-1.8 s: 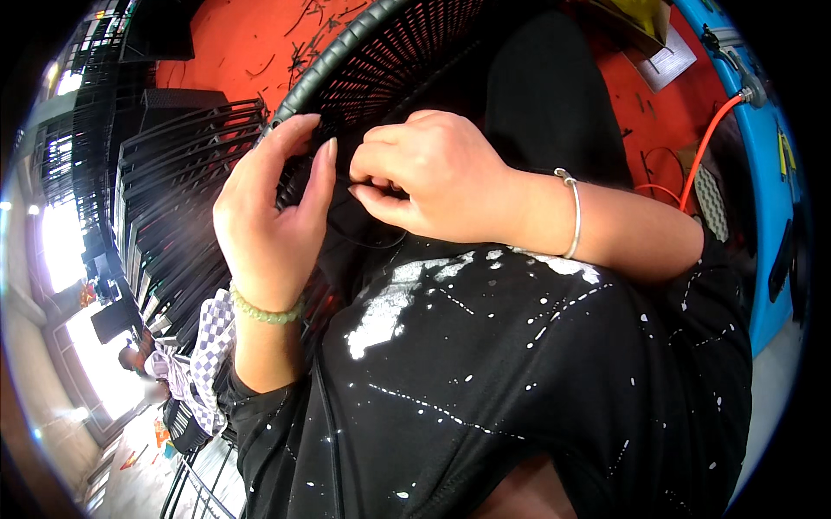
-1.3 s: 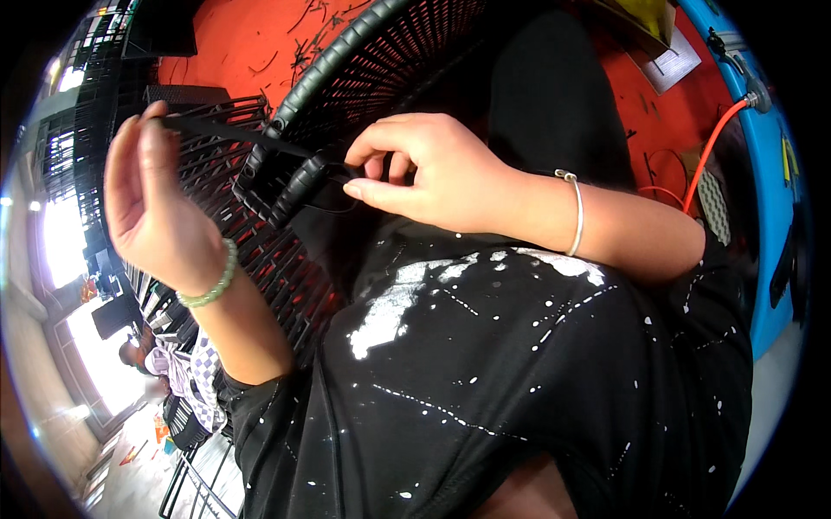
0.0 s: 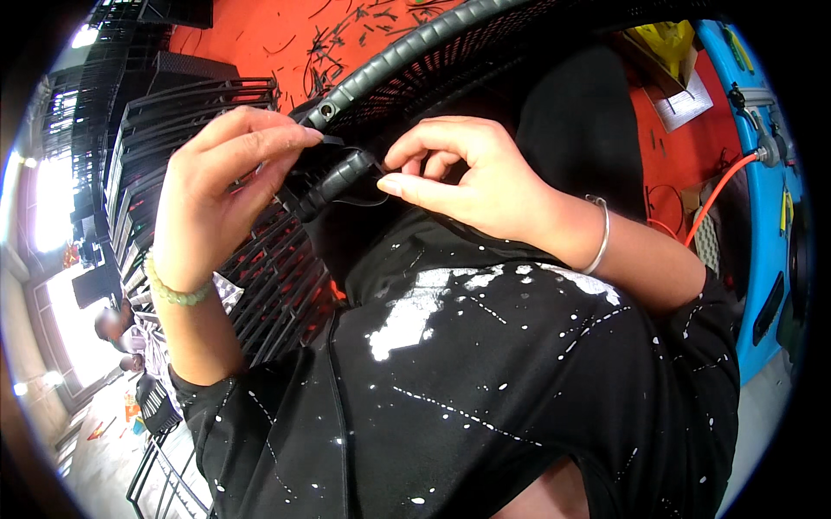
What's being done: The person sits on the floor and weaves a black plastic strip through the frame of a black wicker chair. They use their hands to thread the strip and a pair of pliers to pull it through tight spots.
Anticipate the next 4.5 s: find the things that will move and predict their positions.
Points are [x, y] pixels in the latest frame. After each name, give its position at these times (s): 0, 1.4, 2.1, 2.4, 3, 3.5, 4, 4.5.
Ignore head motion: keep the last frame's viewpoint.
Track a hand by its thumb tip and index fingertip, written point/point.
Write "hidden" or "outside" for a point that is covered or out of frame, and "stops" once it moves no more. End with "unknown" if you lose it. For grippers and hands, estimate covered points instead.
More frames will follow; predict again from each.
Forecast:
black wicker chair panel: [448, 58] [485, 28] [506, 24] [512, 22] [511, 19] [473, 41] stops
black plastic strip: [340, 143] [267, 96] [357, 132] [361, 142] [373, 108] [355, 122] [347, 126] [353, 135]
left hand: [288, 155]/[309, 133] [192, 67]/[216, 56] [320, 123]/[321, 87] [330, 119]/[339, 77] [354, 79]/[370, 31] [324, 115]/[344, 77] [318, 108]/[339, 74] [330, 123]/[357, 89]
right hand: [388, 191]/[394, 172] [394, 177]/[378, 139] [393, 181]/[381, 145] [388, 197]/[373, 142] [386, 122]/[371, 120] [373, 128]/[361, 127] [363, 126]/[346, 122] [368, 135]/[354, 132]

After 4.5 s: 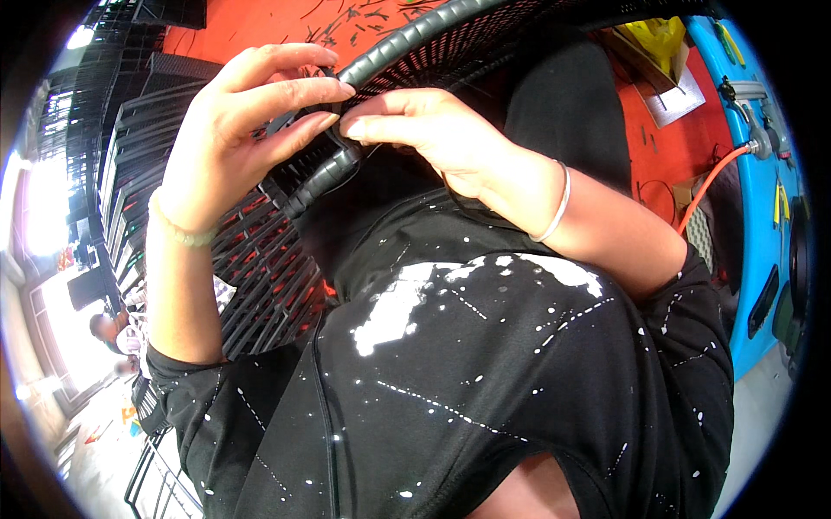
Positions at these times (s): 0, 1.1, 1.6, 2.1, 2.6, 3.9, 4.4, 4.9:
black wicker chair panel: [448, 42] [451, 31] [459, 32] [457, 37] [447, 45] [441, 48] [447, 42] [534, 2]
black plastic strip: [335, 132] [326, 124] [328, 128] [339, 133] [348, 148] [332, 130] [336, 129] [306, 145]
left hand: [312, 121]/[337, 88] [310, 105]/[331, 81] [311, 114]/[331, 90] [313, 127]/[341, 103] [318, 147]/[341, 123] [283, 116]/[312, 87] [282, 129]/[310, 101] [272, 128]/[285, 111]
right hand: [350, 132]/[337, 130] [330, 122]/[354, 128] [338, 132]/[374, 140] [345, 140]/[378, 149] [354, 151]/[363, 147] [368, 154]/[368, 141] [370, 160]/[359, 144] [618, 76]/[615, 66]

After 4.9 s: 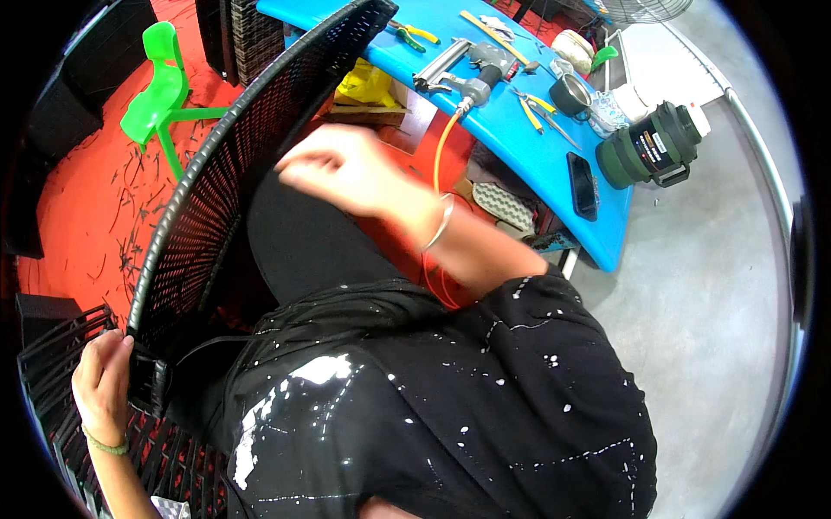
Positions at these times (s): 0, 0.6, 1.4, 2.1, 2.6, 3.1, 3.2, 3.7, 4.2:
black wicker chair panel: [227, 162] [222, 181] [190, 231] [191, 231] [182, 263] [180, 274] [180, 273] [177, 271] [173, 268]
black plastic strip: [145, 356] [145, 360] [147, 347] [151, 333] [147, 340] [149, 344] [150, 343] [145, 340] [139, 337]
curved metal weaving tool: [561, 131] [536, 114] [453, 162] [259, 303] [221, 325] [235, 331] [236, 330] [216, 341] [207, 342]
left hand: [121, 352]/[122, 338] [116, 357]/[116, 345] [124, 350]/[127, 328] [126, 341]/[129, 320] [119, 345]/[123, 326] stops
right hand: [299, 176]/[298, 167] [536, 97]/[540, 96] unknown

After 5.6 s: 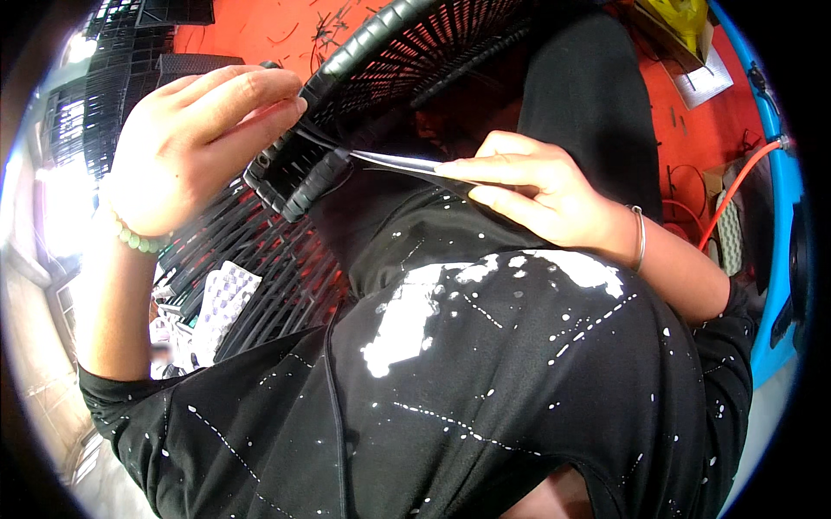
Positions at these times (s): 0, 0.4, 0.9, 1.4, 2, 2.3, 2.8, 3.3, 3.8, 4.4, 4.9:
black wicker chair panel: [415, 45] [416, 42] [421, 39] [432, 26] stops
black plastic strip: [318, 136] [318, 134] [312, 132] [284, 90] [293, 107] [328, 138] [270, 108] [260, 106] [259, 95] [278, 83] [260, 80]
left hand: [253, 133]/[289, 100] [257, 130]/[292, 99] [278, 118]/[263, 104] [272, 226]/[270, 195] [255, 63]/[265, 20] [159, 139]/[275, 80] [307, 95]/[236, 59] [283, 120]/[276, 122] [292, 111]/[288, 112] [302, 106]/[278, 122] [295, 96]/[277, 128]

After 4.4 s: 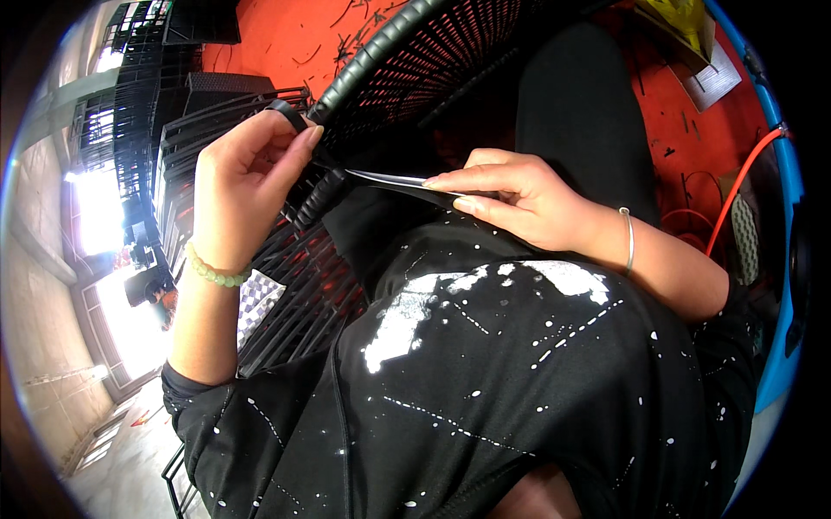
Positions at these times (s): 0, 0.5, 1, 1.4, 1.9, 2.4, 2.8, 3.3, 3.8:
black plastic strip: [291, 115] [276, 114] [280, 122] [282, 121] [281, 128] [289, 115] [296, 124] [308, 127] [286, 125]
left hand: [312, 136]/[293, 149] [306, 127]/[293, 153] [306, 137]/[285, 161] [309, 140]/[289, 167] [312, 142]/[302, 165] [308, 140]/[284, 162] [316, 149]/[298, 166] [325, 151]/[304, 173] [310, 143]/[296, 170]

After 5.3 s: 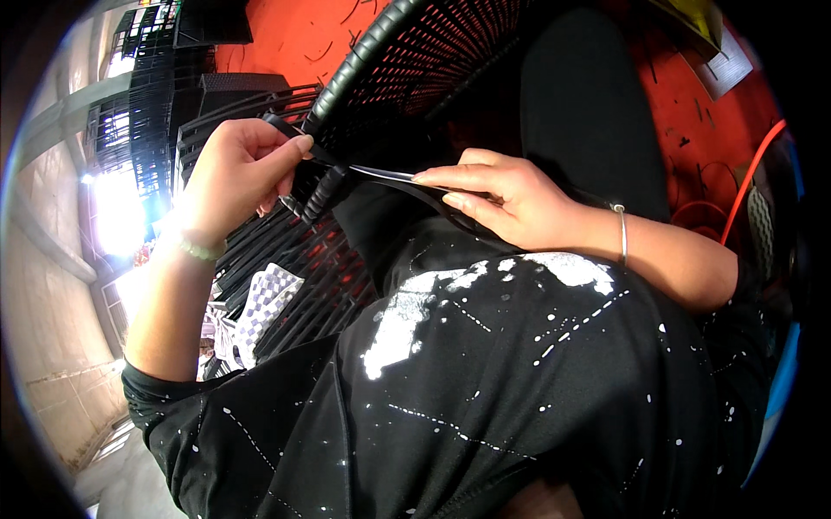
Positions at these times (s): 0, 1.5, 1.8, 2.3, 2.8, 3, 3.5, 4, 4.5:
black plastic strip: [286, 127] [312, 114] [314, 109] [306, 115] [307, 113] [302, 113] [335, 148] [336, 158] [293, 109]
left hand: [309, 140]/[298, 166] [338, 150]/[329, 160] [338, 151]/[325, 163] [325, 152]/[315, 165] [329, 144]/[321, 163] [328, 143]/[324, 164] [337, 157]/[326, 171] [336, 158]/[323, 171] [321, 134]/[309, 152]

